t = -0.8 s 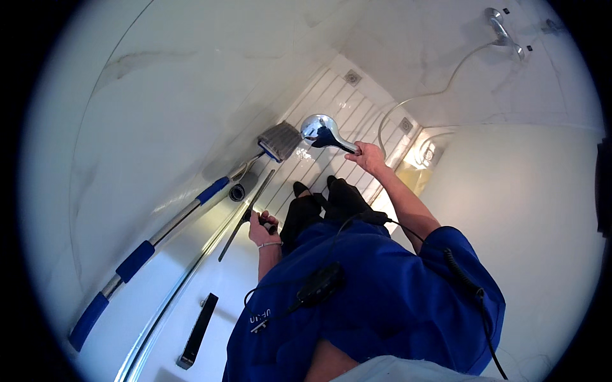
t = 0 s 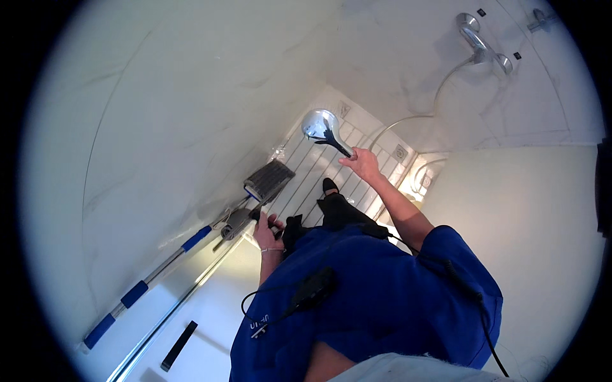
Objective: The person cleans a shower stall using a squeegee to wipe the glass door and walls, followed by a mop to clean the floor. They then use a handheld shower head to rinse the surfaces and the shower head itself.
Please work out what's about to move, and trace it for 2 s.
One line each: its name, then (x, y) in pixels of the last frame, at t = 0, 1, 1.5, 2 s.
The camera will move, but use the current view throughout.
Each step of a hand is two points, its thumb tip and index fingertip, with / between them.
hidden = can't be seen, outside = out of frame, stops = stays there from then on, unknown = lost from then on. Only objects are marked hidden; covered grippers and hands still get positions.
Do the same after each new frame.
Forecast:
chrome handheld shower head: (325, 131) (365, 115) (356, 108) (361, 110)
black squeegee: (245, 218) (369, 125) (360, 119) (368, 117)
left hand: (259, 212)/(267, 215) (302, 248)/(301, 250) (299, 282)/(296, 283) (299, 280)/(296, 281)
right hand: (341, 162)/(354, 160) (355, 136)/(359, 137) (346, 126)/(351, 127) (355, 128)/(359, 128)

